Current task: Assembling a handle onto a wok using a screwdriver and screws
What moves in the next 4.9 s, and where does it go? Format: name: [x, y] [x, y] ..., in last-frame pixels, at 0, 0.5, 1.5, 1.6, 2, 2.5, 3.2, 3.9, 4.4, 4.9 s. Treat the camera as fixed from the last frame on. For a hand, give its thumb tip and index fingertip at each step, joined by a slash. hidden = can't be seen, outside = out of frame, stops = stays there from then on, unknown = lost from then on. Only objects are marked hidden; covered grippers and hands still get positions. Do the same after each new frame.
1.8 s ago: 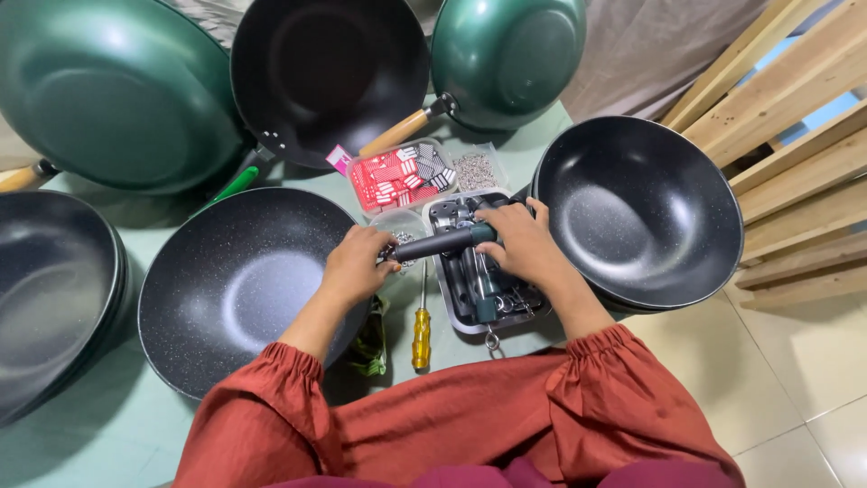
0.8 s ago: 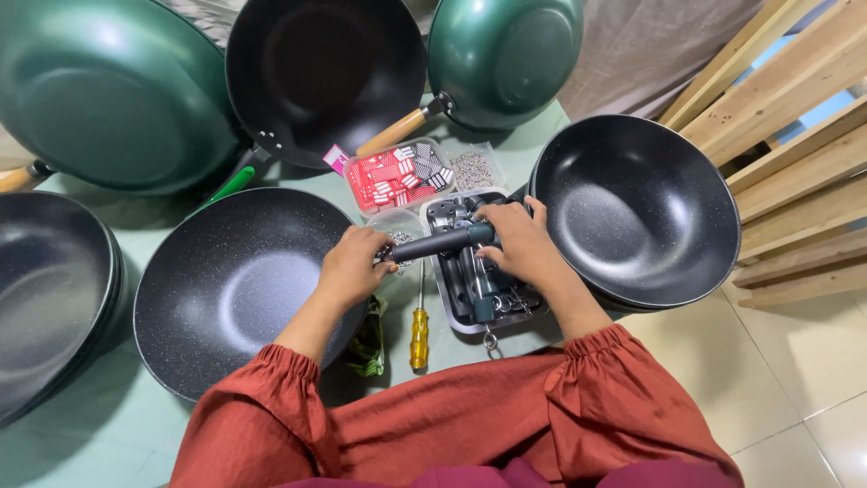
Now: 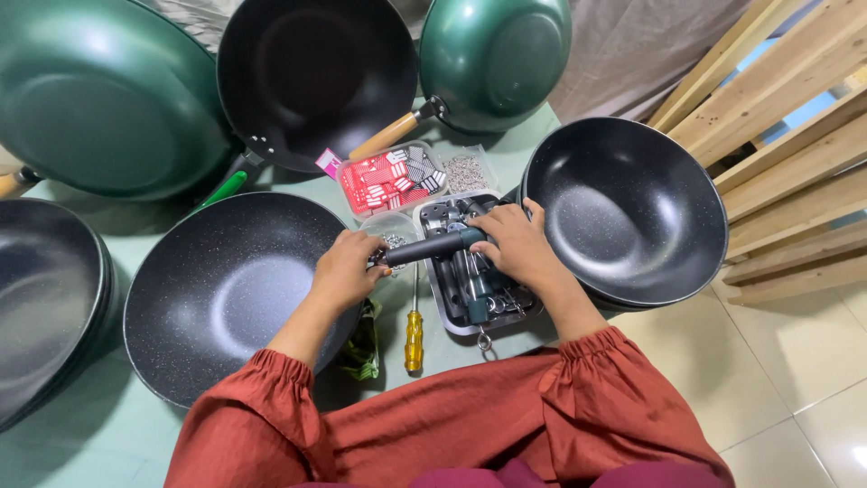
right hand: [473, 247]/[474, 222] [472, 239]/[473, 222] [473, 243]/[473, 222] [472, 250]/[471, 219] [470, 244]/[473, 222] [472, 249]/[472, 223] [471, 245]/[474, 223] [490, 242]/[492, 227] stops

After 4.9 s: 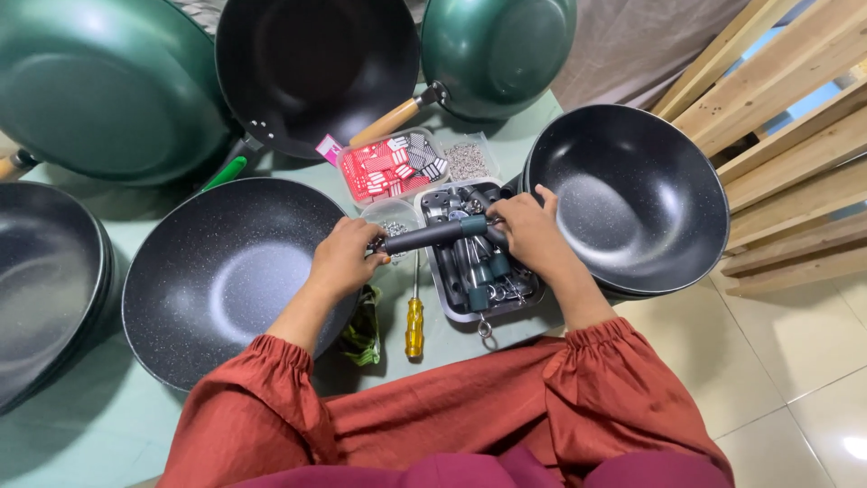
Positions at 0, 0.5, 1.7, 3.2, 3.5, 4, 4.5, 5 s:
right hand: [495, 226]/[491, 216] [494, 220]/[490, 224] [496, 219]/[491, 223] [482, 246]/[478, 207] [497, 229]/[495, 214] [492, 217]/[493, 200] stops

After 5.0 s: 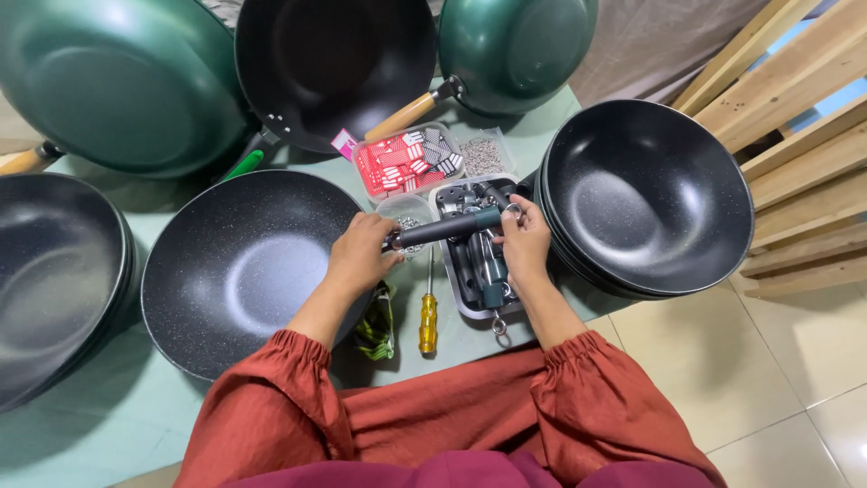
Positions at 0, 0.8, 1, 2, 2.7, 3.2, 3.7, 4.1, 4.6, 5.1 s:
right hand: [506, 215]/[513, 197] [509, 210]/[509, 195] [506, 208]/[508, 193] [508, 209]/[508, 197] [507, 208]/[505, 199] [510, 221]/[507, 199] [514, 207]/[502, 205] [508, 233]/[508, 204] [508, 212]/[498, 212] [509, 230]/[504, 212]

